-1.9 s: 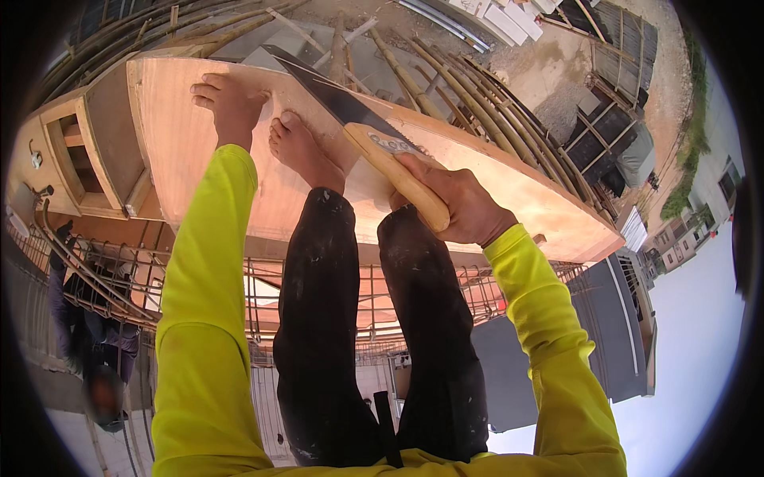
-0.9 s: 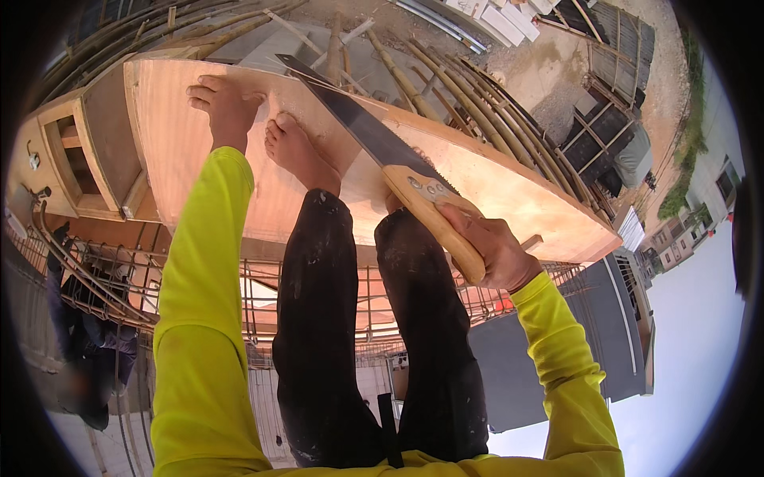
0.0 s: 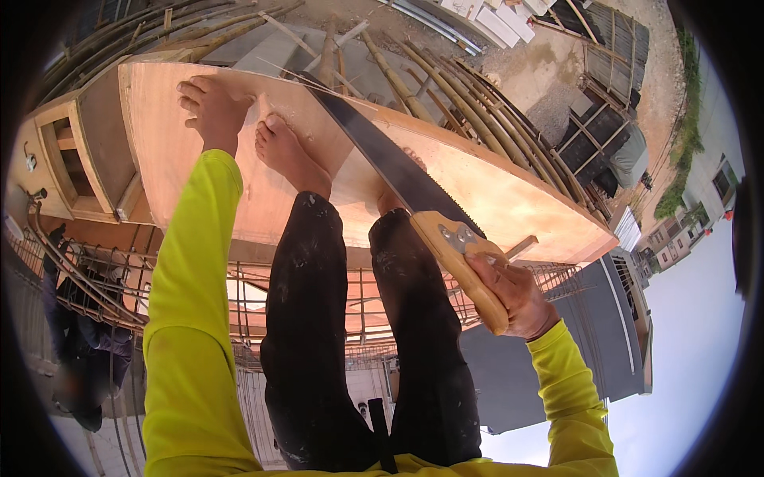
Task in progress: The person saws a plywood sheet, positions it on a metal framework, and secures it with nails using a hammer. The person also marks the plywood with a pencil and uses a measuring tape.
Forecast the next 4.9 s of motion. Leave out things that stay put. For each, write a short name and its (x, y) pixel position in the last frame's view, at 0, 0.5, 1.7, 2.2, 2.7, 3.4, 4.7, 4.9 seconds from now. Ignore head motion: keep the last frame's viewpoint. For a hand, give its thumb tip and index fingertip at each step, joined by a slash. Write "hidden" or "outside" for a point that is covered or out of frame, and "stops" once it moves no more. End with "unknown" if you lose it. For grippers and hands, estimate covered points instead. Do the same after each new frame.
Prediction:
hand saw with wooden handle: (415, 203) (420, 200) (381, 159) (412, 184) (432, 197) (393, 161) (421, 168) (508, 224)
pinkish plywood sheet: (227, 155) (254, 157) stops
thin plywood offcut strip: (316, 87) (315, 88) (317, 88) (319, 89) (319, 89) (323, 89) (326, 83) (358, 100)
left hand: (248, 86)/(198, 70) (274, 77)/(274, 73) (276, 79)/(274, 77) (273, 71)/(271, 72) (274, 76)/(274, 75) (272, 75)/(272, 76) (271, 77)/(270, 75) (305, 98)/(304, 97)
right hand: (470, 300)/(469, 253) (466, 290)/(466, 243) (440, 242)/(430, 191) (466, 268)/(465, 225) (480, 277)/(477, 236) (455, 243)/(447, 198) (480, 245)/(479, 207) (508, 295)/(525, 266)

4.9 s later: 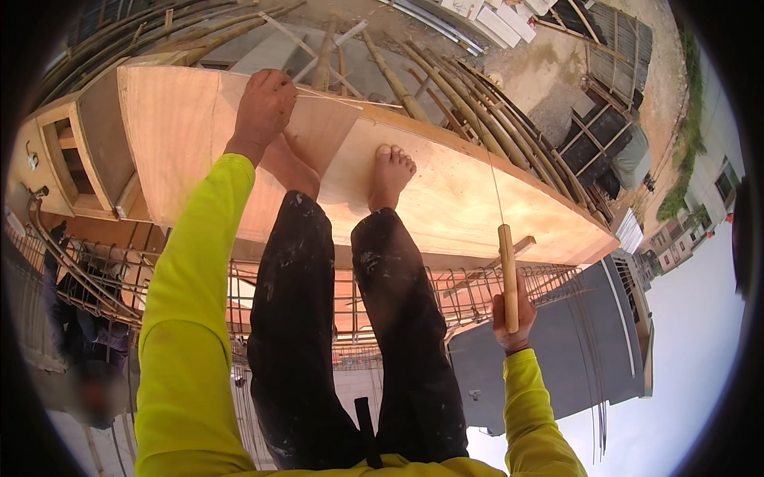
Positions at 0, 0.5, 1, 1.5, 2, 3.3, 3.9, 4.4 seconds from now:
hand saw with wooden handle: (503, 224) (474, 242) (500, 203) (500, 203) (500, 203) (500, 203) (500, 203) hidden
pinkish plywood sheet: (221, 145) (221, 145) (221, 145) (173, 227) (97, 357) (123, 211) (91, 191) (93, 183)
thin plywood offcut strip: (340, 99) (364, 189) (364, 189) hidden hidden hidden hidden hidden
left hand: (293, 98)/(292, 97) (353, 131)/(365, 105) (261, 189)/(239, 180) (272, 210)/(253, 211) (158, 426)/(148, 322) (237, 261)/(244, 255) (177, 213)/(180, 214) (170, 203)/(176, 212)
right hand: (498, 296)/(516, 267) (423, 275)/(440, 259) (393, 127)/(396, 99) (339, 153)/(342, 136) outside (253, 49)/(316, 63) (102, 70)/(122, 57) (114, 64)/(127, 52)

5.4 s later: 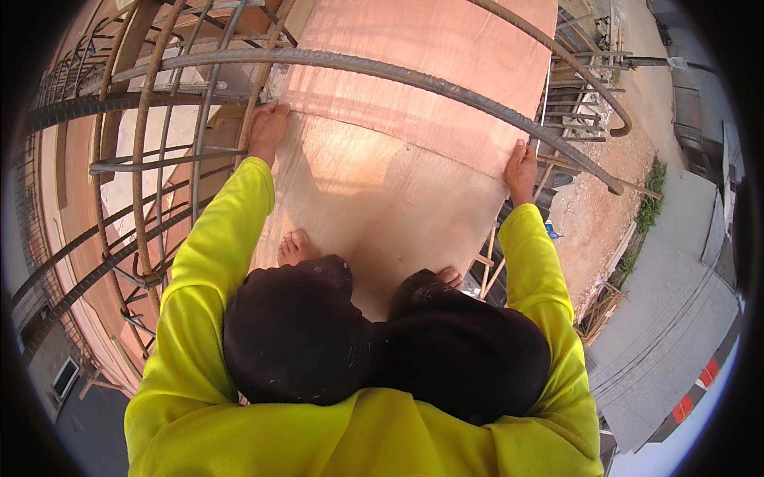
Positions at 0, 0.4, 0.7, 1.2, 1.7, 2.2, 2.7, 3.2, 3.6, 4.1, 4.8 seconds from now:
pinkish plywood sheet: (420, 60) (423, 66) (420, 68) (414, 63) (424, 53) (429, 52) (432, 61) (436, 60) (420, 74) stops
left hand: (285, 104)/(282, 105) (290, 104)/(285, 104) (289, 104)/(287, 107) (292, 107)/(291, 105) (299, 105)/(294, 110) (294, 107)/(287, 112) (283, 102)/(278, 105) (279, 102)/(274, 107) (279, 109)/(271, 111) (271, 127)/(260, 131) (277, 126)/(271, 125)
right hand: (520, 140)/(517, 146) (520, 141)/(517, 148) (523, 143)/(518, 153) (524, 155)/(518, 162) (526, 156)/(525, 166) (511, 158)/(516, 154) (508, 168)/(510, 158) (501, 170)/(503, 163) (457, 172)/(473, 136) (464, 181)/(465, 150) (494, 161)/(516, 160)

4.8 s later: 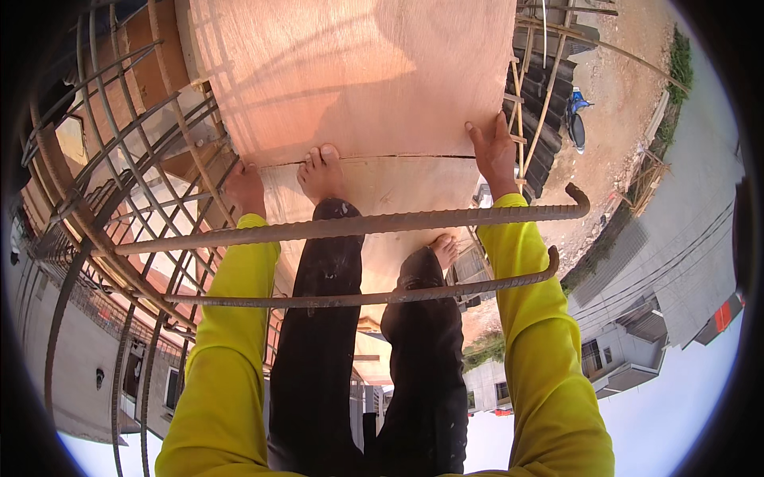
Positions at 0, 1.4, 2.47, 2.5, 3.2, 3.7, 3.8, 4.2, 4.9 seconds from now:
claw hammer with black and yellow grip: hidden hidden hidden hidden hidden outside outside outside (190, 120)
handful of steel nails: hidden hidden outside outside outside (237, 238) (320, 393) (382, 382) (394, 365)
left hand: (251, 162)/(246, 159) outside outside outside outside (261, 251)/(291, 283) (325, 396)/(342, 409) (381, 389)/(381, 396) (394, 372)/(393, 372)
right hand: (468, 125)/(497, 110) (606, 119)/(596, 104) (674, 145)/(665, 70) (655, 109)/(650, 49) unknown

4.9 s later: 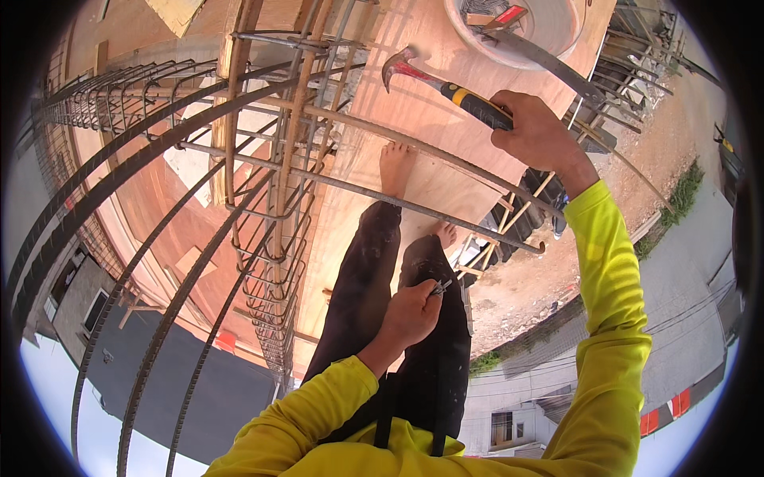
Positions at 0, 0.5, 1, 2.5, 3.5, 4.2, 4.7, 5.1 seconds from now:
pinkish plywood sheet: (460, 72) (460, 72) (460, 72) (459, 108) (445, 104) (439, 133) stops
claw hammer with black and yellow grip: (451, 91) (529, 356) (446, 226) (473, 213) (426, 166) (416, 154) stops
handful of steel nails: (439, 287) (388, 241) (383, 207) stops
left hand: (435, 295)/(431, 298) (386, 243)/(382, 240) (380, 205)/(376, 193) (364, 111)/(348, 106) (364, 114)/(362, 108) (362, 137)/(356, 129) (395, 202)/(394, 198) (391, 194)/(394, 191)
right hand: (498, 129)/(495, 109) (511, 369)/(522, 356) (455, 247)/(461, 240) (471, 226)/(481, 212) (435, 181)/(436, 162) (421, 168)/(429, 155) stops

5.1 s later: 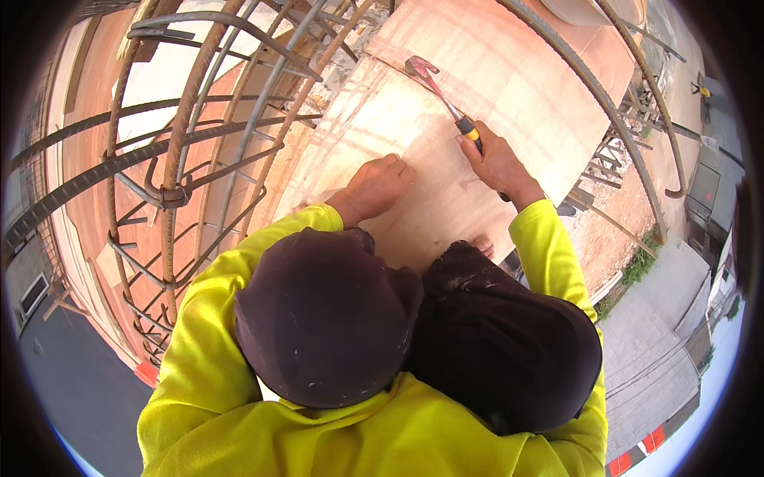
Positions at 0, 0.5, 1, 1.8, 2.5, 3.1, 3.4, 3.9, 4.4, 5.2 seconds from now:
claw hammer with black and yellow grip: (456, 114) (470, 116) (467, 118) (459, 126) (432, 97) (437, 93) stops
single steel nail: hidden (372, 120) (374, 87) (373, 51) (378, 53) (380, 52) (382, 52) (377, 54) (371, 57) (371, 57)
left hand: (399, 185)/(405, 180) (374, 134)/(375, 127) (374, 92)/(377, 85) (380, 56)/(375, 50) (382, 57)/(379, 53) (382, 54)/(380, 51) (382, 55)/(381, 51) (378, 59)/(376, 48) (365, 64)/(365, 47) (355, 65)/(358, 46)
right hand: (461, 139)/(468, 128) (466, 134)/(470, 139) (464, 140)/(467, 141) (459, 147)/(463, 147) (438, 127)/(443, 111) (439, 119)/(445, 104) (440, 120)/(446, 106) (438, 123)/(448, 114) (438, 119)/(447, 108) (442, 117)/(451, 106)

